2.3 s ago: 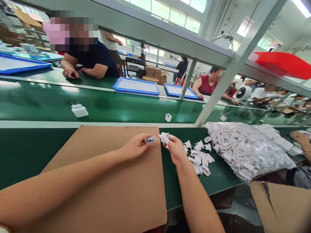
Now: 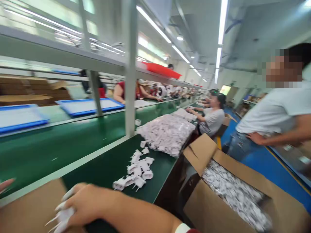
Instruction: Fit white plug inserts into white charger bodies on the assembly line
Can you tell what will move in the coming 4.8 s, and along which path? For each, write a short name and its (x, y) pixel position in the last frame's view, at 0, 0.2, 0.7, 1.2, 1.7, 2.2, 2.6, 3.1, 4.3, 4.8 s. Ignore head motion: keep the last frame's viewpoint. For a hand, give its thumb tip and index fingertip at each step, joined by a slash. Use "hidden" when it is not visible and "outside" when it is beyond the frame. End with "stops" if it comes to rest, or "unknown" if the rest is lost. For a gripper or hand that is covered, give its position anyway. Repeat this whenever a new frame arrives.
white charger body: hidden hidden hidden (84, 213) (95, 203) (87, 210) (92, 202) (89, 208) hidden hidden
white plug insert: hidden hidden (53, 200) (99, 184) (100, 197) (92, 202) (98, 194) (93, 201) hidden hidden
white charger body: hidden hidden hidden (121, 130) (121, 130) (121, 130) (121, 130) (121, 130) (121, 130) (96, 155)
white plug insert: hidden hidden hidden hidden hidden hidden hidden hidden (75, 192) (68, 205)

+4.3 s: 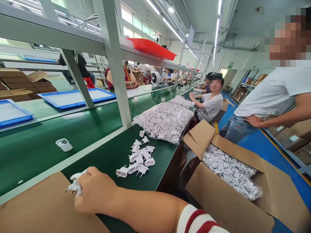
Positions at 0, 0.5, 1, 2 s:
white charger body: (64, 144) (49, 178) (29, 224) outside
white plug insert: (74, 186) (70, 198) (68, 193) outside
right hand: (76, 200)/(73, 184) (72, 206)/(71, 198) (59, 198)/(61, 189) (59, 228)/outside

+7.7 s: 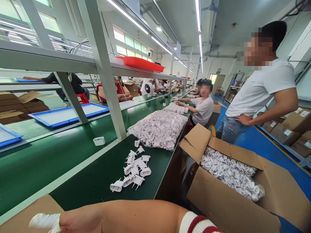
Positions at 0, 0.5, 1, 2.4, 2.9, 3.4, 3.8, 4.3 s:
white charger body: (99, 141) (99, 141) (99, 141) (99, 141) (86, 158) (55, 198) outside outside
white plug insert: hidden hidden hidden hidden hidden (48, 209) outside outside

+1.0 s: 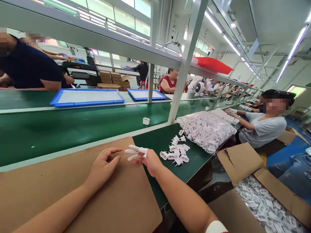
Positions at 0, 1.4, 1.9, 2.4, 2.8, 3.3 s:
white charger body: (146, 121) (146, 121) (141, 128) (130, 142) (111, 167) (112, 169)
white plug insert: hidden hidden hidden (136, 144) (126, 154) (115, 164)

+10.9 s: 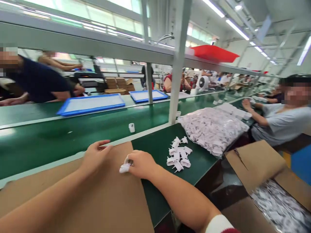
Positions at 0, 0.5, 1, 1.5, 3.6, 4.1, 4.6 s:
white charger body: (132, 127) (120, 130) (117, 147) (108, 182) (55, 149) stops
white plug insert: (125, 168) (127, 161) (129, 160) (122, 162) (48, 144) stops
white charger body: hidden hidden hidden (161, 119) (161, 119) (145, 138) (112, 177)
white plug insert: hidden hidden hidden hidden (128, 163) (127, 166) (133, 153)
right hand: (127, 169)/(126, 167) (129, 164)/(128, 159) (128, 165)/(129, 160) (121, 166)/(122, 162) (131, 163)/(119, 158) (124, 173)/(124, 166) (127, 156)/(130, 151)

